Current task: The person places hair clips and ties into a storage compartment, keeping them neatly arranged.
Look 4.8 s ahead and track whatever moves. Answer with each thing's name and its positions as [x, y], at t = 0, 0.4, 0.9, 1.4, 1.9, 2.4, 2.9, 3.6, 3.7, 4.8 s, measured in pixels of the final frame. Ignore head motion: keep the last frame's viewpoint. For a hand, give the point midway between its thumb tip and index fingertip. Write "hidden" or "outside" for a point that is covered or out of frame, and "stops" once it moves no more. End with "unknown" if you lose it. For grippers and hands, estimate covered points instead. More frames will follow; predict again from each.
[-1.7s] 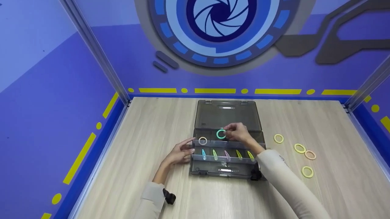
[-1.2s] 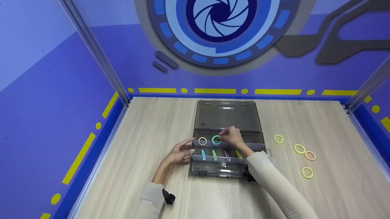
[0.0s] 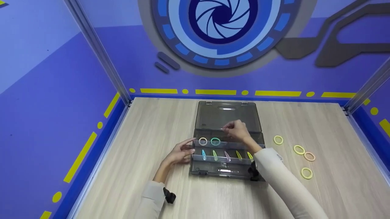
yellow hair tie: [307, 173] [307, 173] [307, 173] [307, 173] [307, 173] [307, 173] [307, 173] [302, 165] [302, 164] [286, 151]
right hand: [226, 132] [245, 129] [278, 135] [306, 148] [313, 163] [310, 168] [308, 171] [305, 163] [305, 163] [292, 150]

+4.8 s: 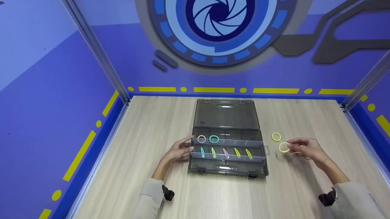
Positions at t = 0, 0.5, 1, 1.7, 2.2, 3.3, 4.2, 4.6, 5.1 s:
yellow hair tie: [284, 147] [278, 137] [265, 131] [242, 127] [231, 130] [222, 140] stops
right hand: [289, 146] [282, 135] [270, 131] [248, 127] [236, 130] [228, 139] [227, 137] [241, 128] [268, 127]

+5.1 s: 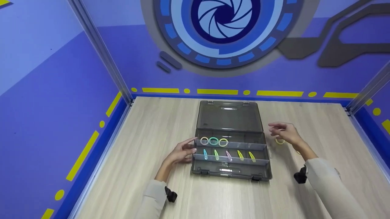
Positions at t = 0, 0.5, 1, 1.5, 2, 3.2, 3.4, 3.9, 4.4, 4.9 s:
yellow hair tie: [280, 140] [280, 140] [280, 139] [278, 137] [278, 141] [276, 138] [273, 138] [263, 134] [251, 133] [240, 136]
right hand: [272, 130] [286, 138] [284, 142] [283, 140] [282, 142] [280, 137] [276, 137] [268, 135] [256, 134] [244, 136]

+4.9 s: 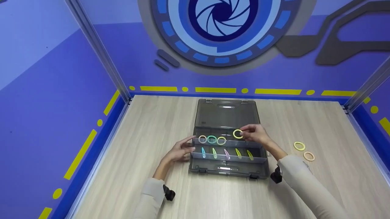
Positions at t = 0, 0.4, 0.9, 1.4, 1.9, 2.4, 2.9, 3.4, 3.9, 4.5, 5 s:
yellow hair tie: [238, 134] [232, 136] [233, 140] stops
right hand: [242, 135] [236, 137] [238, 140] [236, 140] [243, 131] [271, 127] [297, 134] [303, 141] [300, 146] stops

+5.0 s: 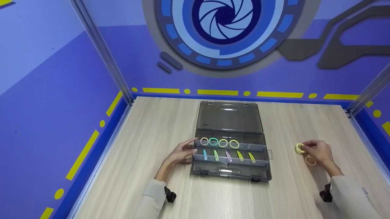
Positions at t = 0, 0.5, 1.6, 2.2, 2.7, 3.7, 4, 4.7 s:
yellow hair tie: [300, 148] [296, 142] [274, 140] [261, 139] [253, 140] [246, 140] [244, 142] [243, 144]
right hand: [303, 148] [299, 141] [276, 140] [265, 139] [257, 140] [250, 140] [248, 141] [247, 142]

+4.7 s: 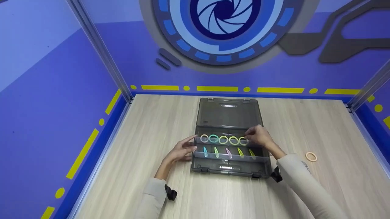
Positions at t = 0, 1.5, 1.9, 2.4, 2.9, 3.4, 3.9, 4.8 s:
peach hair tie: [311, 156] [311, 156] [311, 156] [311, 157] [308, 157] [306, 153] [299, 149] [281, 137]
right hand: [248, 138] [319, 149] [320, 157] [313, 157] [309, 157] [307, 153] [303, 148] [285, 137]

